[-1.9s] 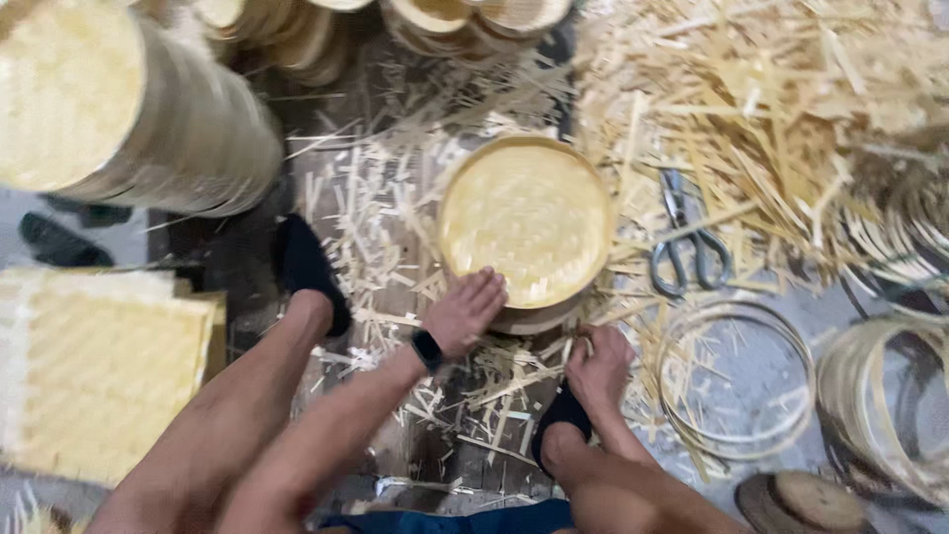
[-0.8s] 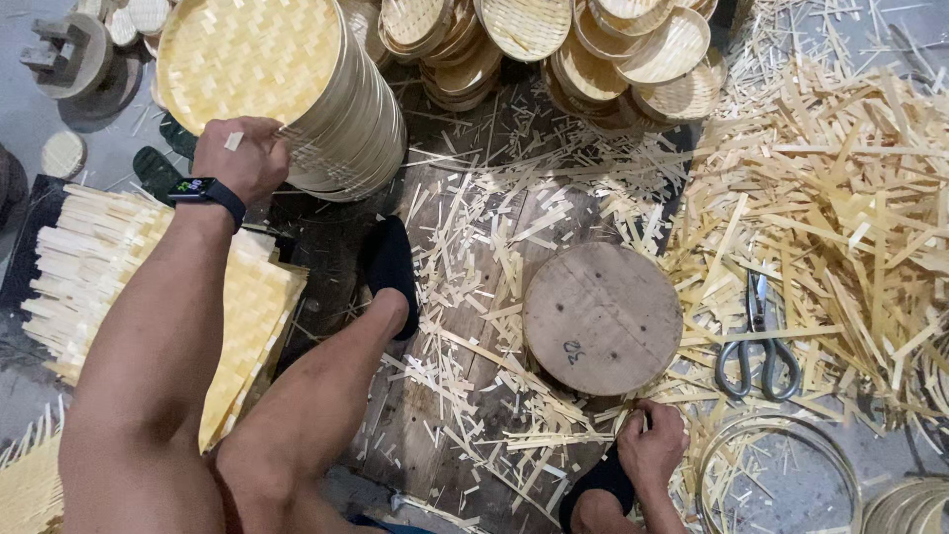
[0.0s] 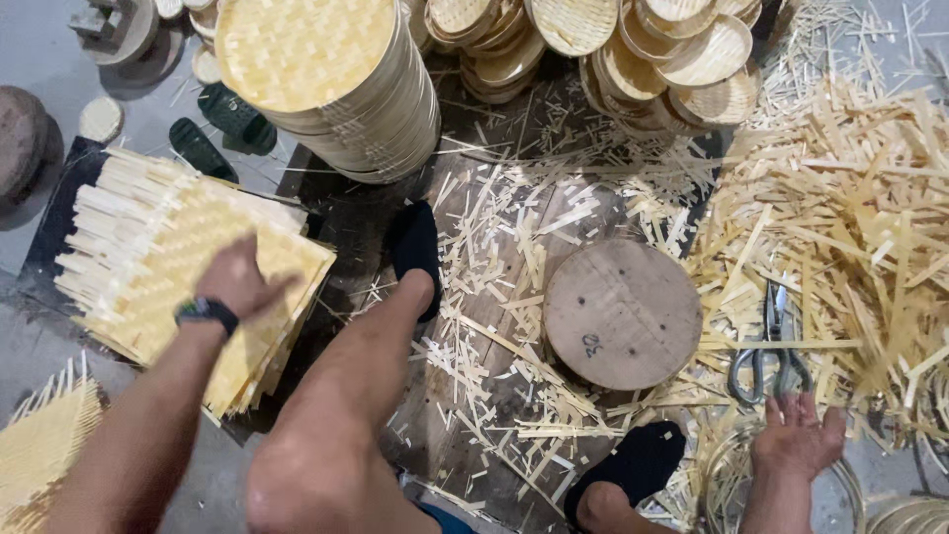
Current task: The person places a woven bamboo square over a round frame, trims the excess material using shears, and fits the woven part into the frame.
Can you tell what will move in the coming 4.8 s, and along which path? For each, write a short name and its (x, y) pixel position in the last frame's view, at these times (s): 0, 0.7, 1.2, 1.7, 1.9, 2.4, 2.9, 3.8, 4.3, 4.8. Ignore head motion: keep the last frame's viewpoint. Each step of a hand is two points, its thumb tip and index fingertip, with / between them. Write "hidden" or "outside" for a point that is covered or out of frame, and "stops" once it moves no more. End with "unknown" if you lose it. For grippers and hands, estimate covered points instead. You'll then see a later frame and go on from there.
woven bamboo square mat: (215, 282) (202, 305) (169, 328) (612, 327) (607, 337) (596, 329) (580, 317) (577, 316) (592, 333) (590, 329)
thin bamboo hoop: (778, 487) (778, 487) (778, 487) (778, 487) (778, 487) (778, 487) (778, 487) (778, 487) outside (826, 443)
left hand: (295, 272)/(256, 230) (214, 318)/(207, 317) (216, 314)/(234, 295) (577, 404)/(620, 365) (563, 389)/(590, 356) (515, 300)/(505, 292) (498, 292)/(499, 263) (538, 367)/(572, 355) (575, 397)/(596, 349) (630, 282)/(646, 285)
right hand: (810, 401)/(795, 391) (623, 434)/(623, 428) (619, 451)/(620, 441) (704, 414)/(674, 397) (683, 388)/(672, 379) (655, 378)/(662, 372) (636, 368)/(641, 368) (653, 389)/(662, 388) outside outside/(745, 529)

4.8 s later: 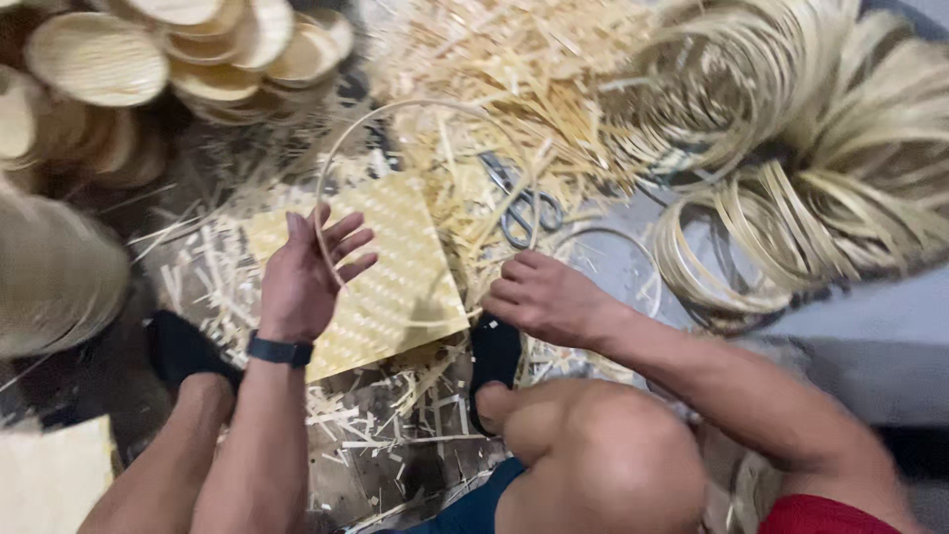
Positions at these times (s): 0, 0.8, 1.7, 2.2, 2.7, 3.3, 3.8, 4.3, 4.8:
thin bamboo hoop: (427, 212) (347, 297) (352, 266) (352, 278) (326, 253) (346, 267) stops
left hand: (294, 220)/(326, 211) (253, 230)/(276, 262) (253, 220)/(278, 242) (247, 233)/(256, 268) (235, 260)/(258, 272) (300, 300)/(288, 293) (304, 298)/(291, 294) (306, 300)/(297, 298) (305, 303)/(295, 301)
right hand: (514, 311)/(497, 299) (431, 154)/(456, 203) (467, 170)/(454, 208) (461, 174)/(469, 217) (442, 204)/(439, 208) (427, 247)/(432, 237) stops

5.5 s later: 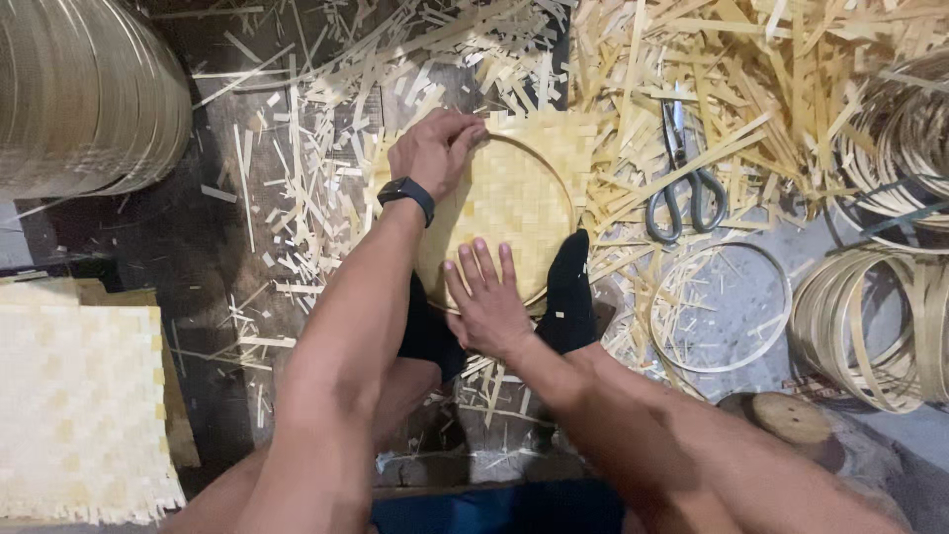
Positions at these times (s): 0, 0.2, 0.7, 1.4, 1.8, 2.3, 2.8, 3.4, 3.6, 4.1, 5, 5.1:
woven bamboo square mat: (489, 208) (489, 199) (483, 229) (481, 234) (482, 233) (480, 234) (470, 234) (479, 207) (479, 207) (465, 245) (489, 221) (480, 221)
thin bamboo hoop: (486, 220) (486, 214) (482, 232) (481, 235) (481, 233) (479, 234) (469, 236) (479, 208) (479, 208) (465, 247) (487, 230) (479, 229)
large metal shears: (682, 178) (682, 178) (682, 178) (682, 178) (682, 178) (682, 178) (682, 178) (682, 178) (682, 178) (682, 178) (658, 203) (652, 207)
left hand: (481, 128)/(478, 117) (484, 128)/(484, 111) (487, 123)/(477, 136) (489, 128)/(467, 153) (491, 129)/(468, 152) (487, 128)/(468, 147) (417, 151)/(408, 175) (330, 195)/(346, 211) (348, 231)/(353, 242) (369, 226)/(383, 228) (545, 244)/(448, 196) (540, 256)/(458, 185)
right hand: (454, 313)/(450, 261) (452, 312)/(444, 268) (512, 138)/(520, 152) (538, 150)/(543, 172) (530, 135)/(526, 163) (550, 152)/(546, 188) (549, 155)/(541, 187) (754, 178)/(769, 186) (796, 249)/(812, 247) (545, 260)/(555, 260) (645, 246)/(681, 224) (643, 250)/(676, 226)

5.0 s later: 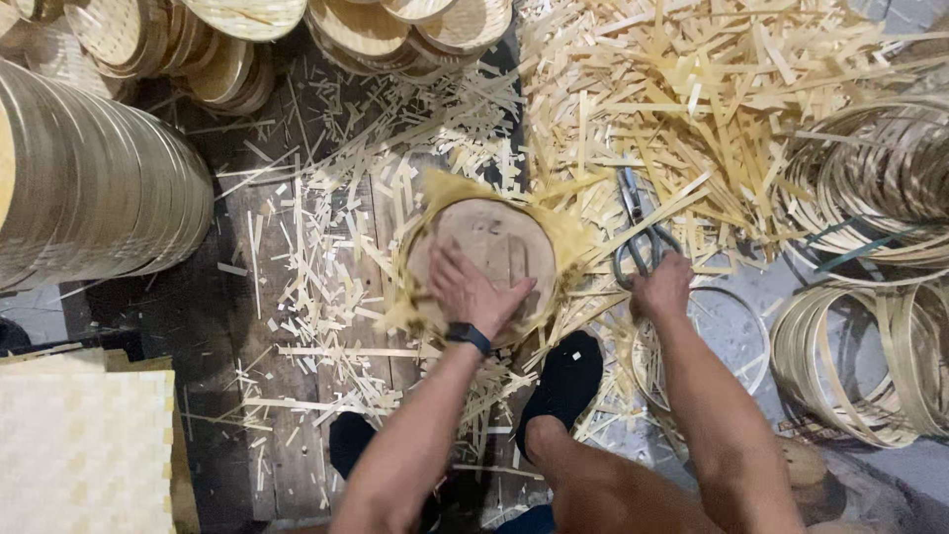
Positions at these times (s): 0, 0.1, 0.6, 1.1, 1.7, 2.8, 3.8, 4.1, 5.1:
woven bamboo square mat: (482, 260) (474, 260) (472, 268) (475, 256) (459, 271) (476, 267) (472, 272) (471, 274) (461, 285)
thin bamboo hoop: (480, 268) (474, 268) (470, 276) (473, 260) (458, 268) (474, 264) (475, 270) (475, 279) (473, 290)
round wooden mold disc: (483, 267) (477, 267) (472, 275) (475, 259) (459, 267) (477, 263) (481, 269) (480, 277) (479, 288)
large metal shears: (641, 234) (636, 239) (633, 301) (687, 248) (539, 268) (571, 259) (579, 252) (556, 236) (572, 257)
left hand: (529, 275)/(439, 238) (525, 286)/(447, 228) (515, 308)/(465, 229) (511, 311)/(469, 221) (494, 310)/(491, 237) (521, 301)/(505, 284) (517, 270)/(460, 218) (522, 249)/(450, 235) (520, 318)/(501, 254)
right hand: (633, 275)/(665, 252) (633, 279)/(662, 255) (619, 313)/(629, 337) (654, 267)/(659, 283) (524, 278)/(538, 300) (579, 280)/(599, 276) (596, 262)/(614, 256) (574, 257)/(597, 247) (608, 266)/(615, 261)

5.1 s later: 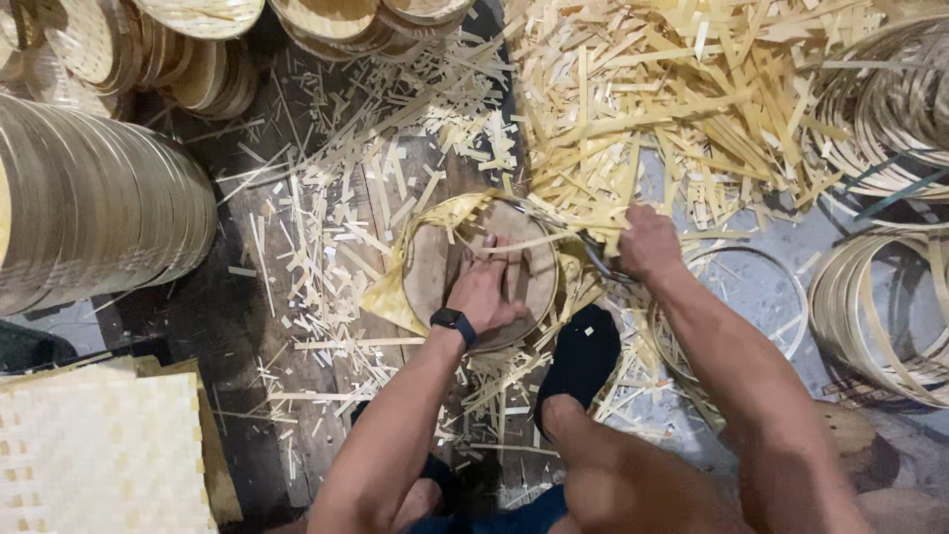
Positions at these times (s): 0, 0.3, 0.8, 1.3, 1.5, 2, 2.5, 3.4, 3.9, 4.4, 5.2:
thin bamboo hoop: (480, 274) (481, 275) (476, 265) (468, 269) (466, 270) (461, 270) (461, 269) (460, 271) (461, 273) (464, 274) (473, 277)
round wooden mold disc: (480, 274) (481, 275) (476, 265) (468, 269) (466, 270) (461, 270) (461, 269) (460, 271) (461, 273) (464, 274) (473, 277)
large metal shears: (581, 234) (554, 222) (544, 212) (550, 218) (572, 227) (557, 224) (556, 226) (552, 226) (561, 245) (562, 230) (691, 161)
left hand: (524, 302)/(502, 237) (512, 315)/(512, 250) (501, 306)/(514, 251) (497, 312)/(516, 276) (498, 317)/(515, 291) (497, 245)/(428, 240) (515, 258)/(442, 230) (508, 308)/(483, 240) (509, 301)/(483, 240) (503, 311)/(495, 247) (488, 241)/(486, 225)
right hand: (621, 242)/(628, 235) (590, 230)/(600, 218) (578, 231)/(596, 221) (582, 219)/(594, 211) (595, 226)/(608, 215) (587, 249)/(605, 221) (573, 228)/(595, 214) (582, 246)/(597, 217) (586, 273)/(597, 248) (586, 242)/(594, 231) (665, 196)/(704, 190)

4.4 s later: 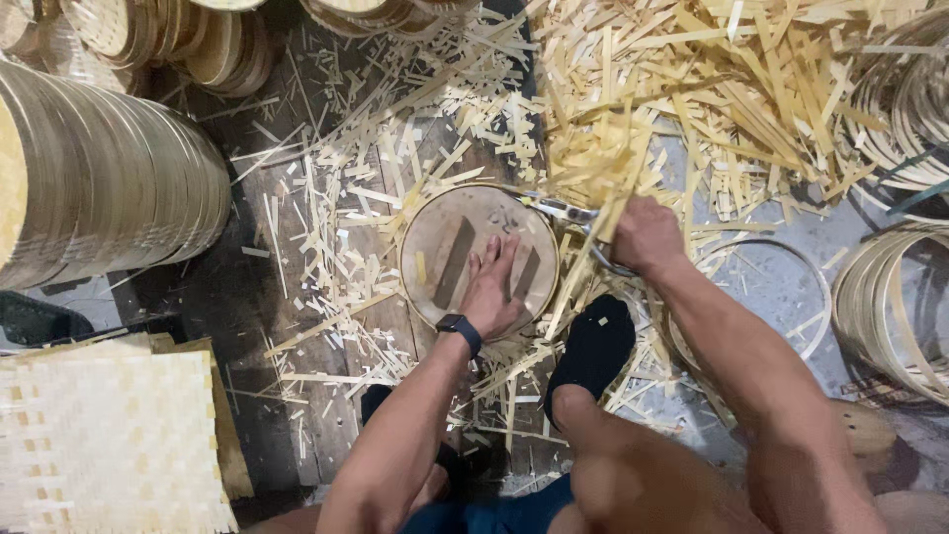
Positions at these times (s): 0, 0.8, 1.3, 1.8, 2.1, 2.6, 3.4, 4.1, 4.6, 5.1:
woven bamboo square mat: (479, 261) hidden hidden hidden hidden hidden hidden (462, 238) (399, 243) (471, 238)
thin bamboo hoop: (479, 261) (488, 264) (495, 273) (492, 270) (490, 270) (493, 254) (472, 229) (462, 238) (399, 243) (471, 238)
round wooden mold disc: (479, 261) (489, 263) (500, 272) (493, 270) (491, 270) (493, 255) (471, 231) (543, 297) (514, 230) (558, 198)
large metal shears: (581, 218) (720, 150) (701, 165) stops
left hand: (518, 299)/(511, 234) (505, 228)/(503, 212) (528, 200)/(517, 192) (431, 231)/(424, 235) (424, 244)/(414, 242) (438, 286)/(440, 287) (437, 298)/(417, 263) (389, 225)/(400, 219) (292, 205)/(306, 207) (527, 250)/(506, 212)
right hand: (604, 231)/(614, 221) (689, 187)/(730, 181) (559, 252)/(571, 258) (560, 277)/(565, 275) (559, 275)/(565, 276) (555, 287)/(559, 294) (553, 260)/(551, 257) (588, 304)/(557, 263) (550, 247)/(527, 234) (593, 296)/(603, 270)

